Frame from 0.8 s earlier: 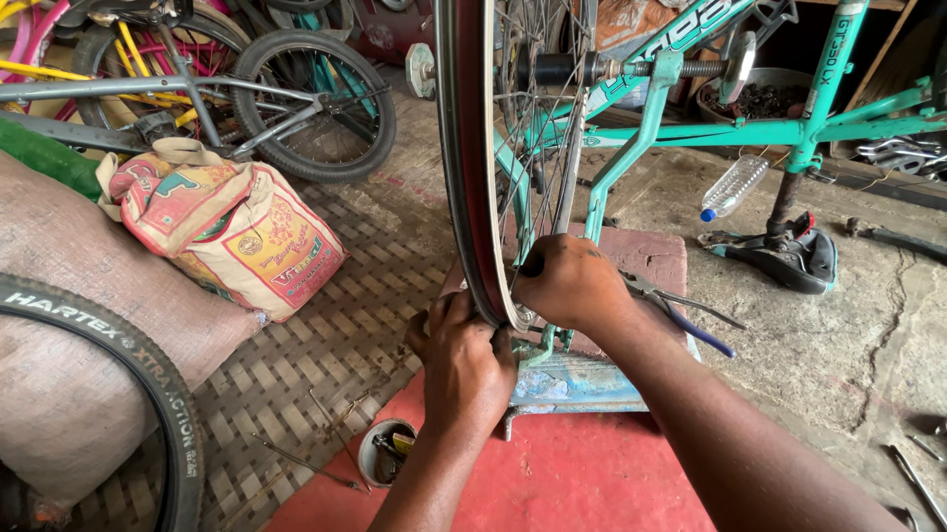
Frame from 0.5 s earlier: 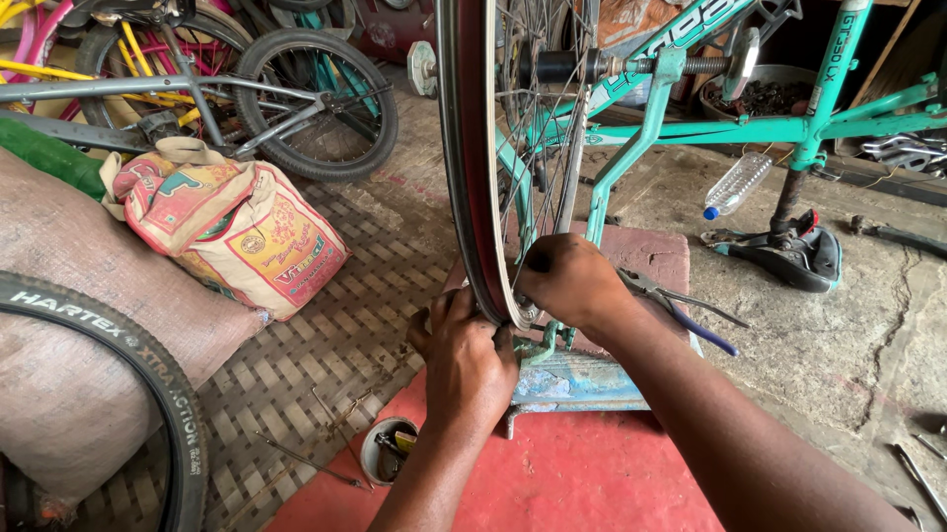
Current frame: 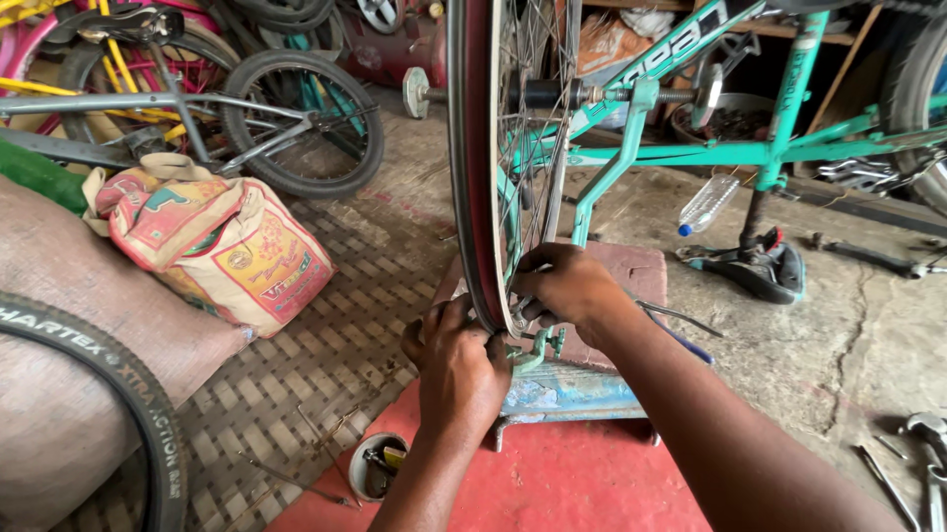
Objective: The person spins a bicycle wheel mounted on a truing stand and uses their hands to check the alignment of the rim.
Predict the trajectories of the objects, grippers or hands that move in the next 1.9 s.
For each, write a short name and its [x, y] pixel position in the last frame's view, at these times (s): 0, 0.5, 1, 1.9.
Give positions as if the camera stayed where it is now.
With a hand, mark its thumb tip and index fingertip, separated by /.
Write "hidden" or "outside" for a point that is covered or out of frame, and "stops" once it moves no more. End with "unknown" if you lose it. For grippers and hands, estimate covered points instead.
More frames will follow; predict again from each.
bicycle wheel with dark red rim: [506, 140] [530, 131] stops
small metal spoke wrench: [530, 307] [595, 330] [589, 340] [590, 339]
left hand: [500, 345]/[501, 327] [453, 235]/[453, 257] [462, 251]/[448, 254] [438, 308]/[438, 307]
right hand: [522, 282]/[520, 276] [565, 337]/[577, 325] [553, 348]/[576, 334] [549, 343]/[569, 330]

